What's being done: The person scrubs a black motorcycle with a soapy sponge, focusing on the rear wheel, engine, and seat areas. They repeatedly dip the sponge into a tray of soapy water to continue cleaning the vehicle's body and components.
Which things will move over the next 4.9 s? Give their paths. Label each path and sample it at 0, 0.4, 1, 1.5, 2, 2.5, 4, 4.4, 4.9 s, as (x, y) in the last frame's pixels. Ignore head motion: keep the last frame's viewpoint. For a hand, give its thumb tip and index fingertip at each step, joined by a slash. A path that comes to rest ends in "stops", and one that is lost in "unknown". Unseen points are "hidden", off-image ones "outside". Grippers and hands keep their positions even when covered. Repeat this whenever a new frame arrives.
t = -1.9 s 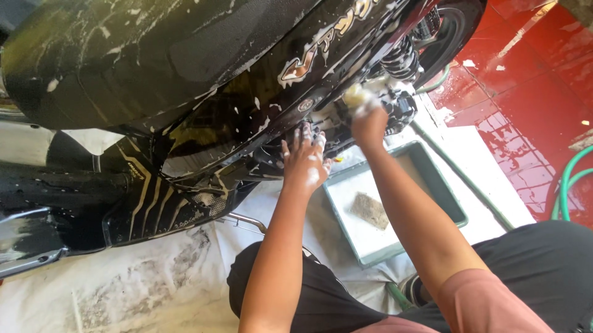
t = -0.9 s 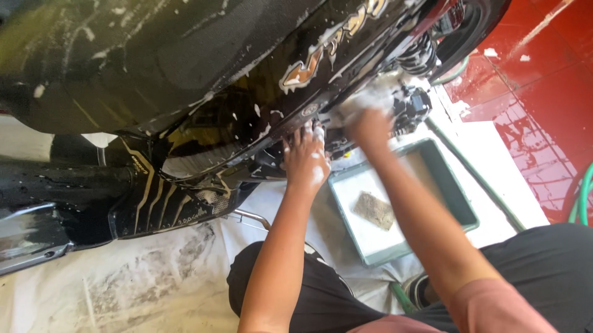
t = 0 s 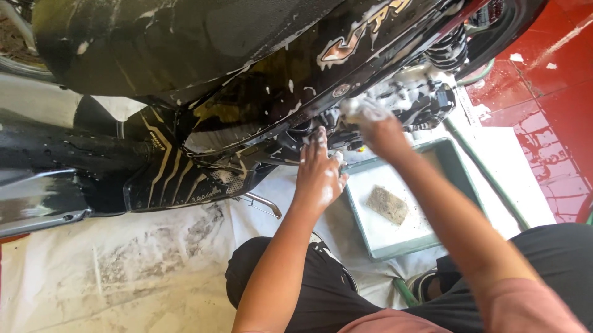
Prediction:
yellow sponge: (354, 109) (356, 114) (375, 141) (413, 194) (395, 210) (404, 214) outside outside outside
left hand: (343, 175)/(338, 154) (335, 152)/(329, 125) (368, 191)/(372, 178) (378, 205)/(376, 186) (373, 241)/(368, 230) (379, 235)/(374, 225) (356, 132)/(343, 94) (334, 124)/(302, 85) (327, 127)/(275, 94)
right hand: (363, 125)/(364, 109) (375, 134)/(370, 125) (382, 167)/(382, 155) (419, 193)/(421, 194) (395, 220)/(397, 218) (408, 221)/(410, 222) outside (406, 16)/(417, 6) (402, 18)/outside

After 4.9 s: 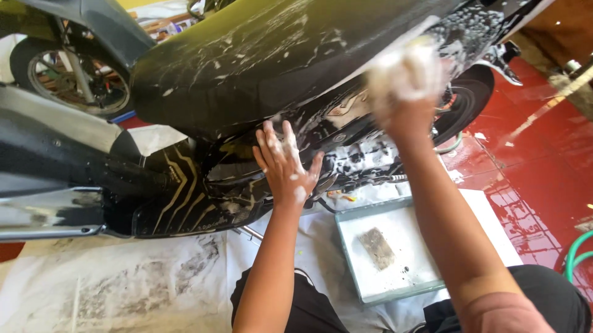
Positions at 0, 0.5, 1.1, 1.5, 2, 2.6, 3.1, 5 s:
yellow sponge: (400, 68) (364, 91) (314, 123) (387, 85) (422, 59) outside (528, 10) outside
left hand: (323, 153)/(286, 124) (311, 159)/(257, 134) (316, 158)/(275, 129) (332, 165)/(305, 132) (380, 115)/(384, 77) (403, 94)/(412, 63) (400, 87)/(413, 60) (397, 87)/(402, 60)
right hand: (376, 82)/(383, 70) (342, 102)/(349, 85) (319, 135)/(314, 130) (377, 95)/(380, 86) (420, 78)/(414, 73) (484, 10)/outside (507, 28)/(510, 16) outside

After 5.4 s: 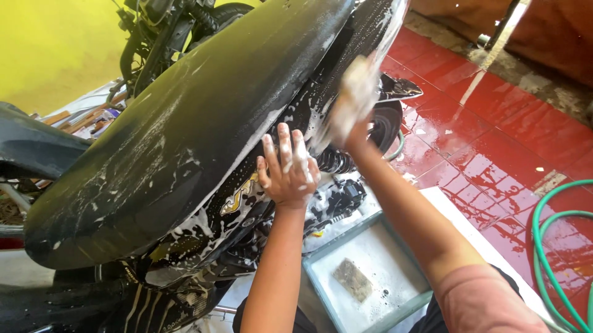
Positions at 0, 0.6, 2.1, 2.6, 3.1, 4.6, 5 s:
yellow sponge: (354, 85) (379, 74) (342, 137) (350, 139) (346, 154) (386, 255) (377, 268)
left hand: (302, 150)/(295, 130) (305, 156)/(298, 133) (304, 157)/(297, 130) (306, 152)/(298, 127) (307, 152)/(299, 125) (339, 199)/(332, 173) (351, 295)/(346, 286)
right hand: (354, 87)/(367, 69) (372, 87)/(385, 66) (342, 141)/(340, 129) (359, 140)/(355, 133) (354, 141)/(348, 138) (379, 258)/(386, 252) (374, 271)/(378, 261)

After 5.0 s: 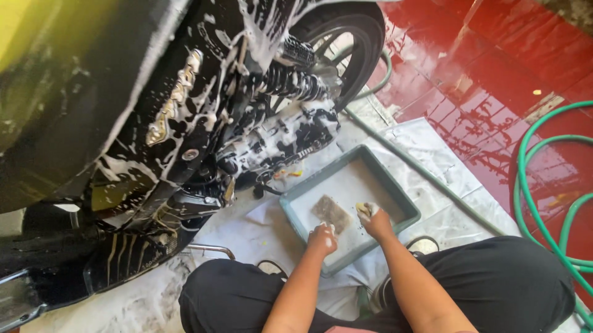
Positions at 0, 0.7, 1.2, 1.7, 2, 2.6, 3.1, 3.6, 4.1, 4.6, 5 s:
yellow sponge: (364, 212) (373, 207) (373, 207) (373, 207) (373, 207) (371, 201) (373, 203) (362, 198) (350, 192) (377, 150) (364, 108)
dirty brown sponge: (331, 213) (324, 196) (334, 208) (335, 213) (336, 210) (338, 204) (340, 200) stops
left hand: (337, 237)/(333, 229) (328, 229)/(325, 224) (339, 224)/(327, 201) (336, 222)/(328, 210) (345, 221)/(336, 208) (341, 236)/(334, 216) (331, 236)/(323, 223) (333, 222)/(327, 216) (348, 203)/(341, 192) (339, 162)/(339, 145) (343, 135)/(343, 123)
right hand: (359, 214)/(365, 205) (335, 224)/(341, 218) (346, 216)/(344, 214) (339, 207)/(343, 198) (336, 195)/(335, 200) (362, 190)/(355, 194) (357, 215)/(369, 208) (343, 208)/(350, 203) (359, 178)/(347, 184) (399, 136)/(384, 140) (350, 110)/(360, 98)

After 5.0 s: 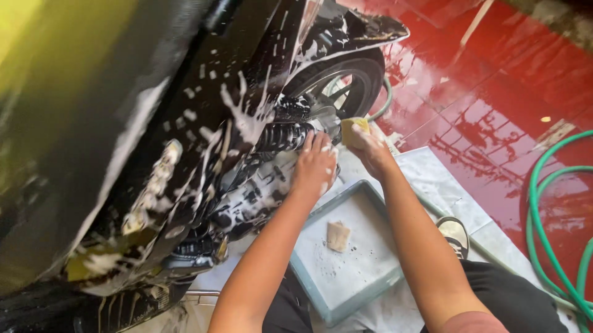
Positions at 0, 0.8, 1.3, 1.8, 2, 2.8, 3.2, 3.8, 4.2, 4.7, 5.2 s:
yellow sponge: (354, 131) (339, 113) (321, 114) (332, 115) (334, 115) (341, 157) (345, 143) (348, 159) (342, 155) (332, 142) (346, 140)
left hand: (332, 164)/(332, 151) (340, 166)/(334, 155) (339, 159)/(332, 157) (339, 158)/(333, 156) (340, 157)/(333, 155) (331, 157)/(331, 155) (329, 159)/(333, 157) (327, 161)/(331, 154) (329, 160)/(332, 152) (327, 152)/(325, 147) (323, 146)/(319, 142)
right hand: (338, 139)/(348, 124) (341, 127)/(339, 111) (329, 124)/(327, 111) (334, 129)/(336, 114) (337, 130)/(338, 115) (338, 159)/(337, 154) (347, 151)/(343, 144) (344, 159)/(347, 149) (338, 166)/(333, 161) (336, 146)/(333, 133) (342, 150)/(337, 150)

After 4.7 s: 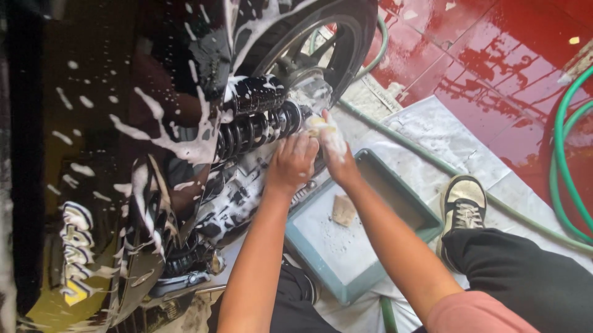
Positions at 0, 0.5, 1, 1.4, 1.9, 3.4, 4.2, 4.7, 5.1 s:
yellow sponge: (320, 128) (336, 121) (336, 112) (338, 127) (293, 116) (284, 111) (291, 130) (299, 129) (319, 124)
left hand: (313, 142)/(312, 136) (307, 138)/(303, 133) (296, 149)/(286, 128) (299, 150)/(288, 130) (287, 174)/(280, 160) (268, 176)/(258, 160) (281, 169)/(267, 148) (281, 157)/(269, 139) (299, 141)/(285, 119)
right hand: (323, 135)/(319, 116) (332, 136)/(327, 135) (330, 126)/(328, 117) (326, 138)/(333, 140) (289, 141)/(295, 134) (292, 145)/(292, 133) (304, 157)/(317, 148) (320, 145)/(318, 130) (335, 143)/(328, 136)

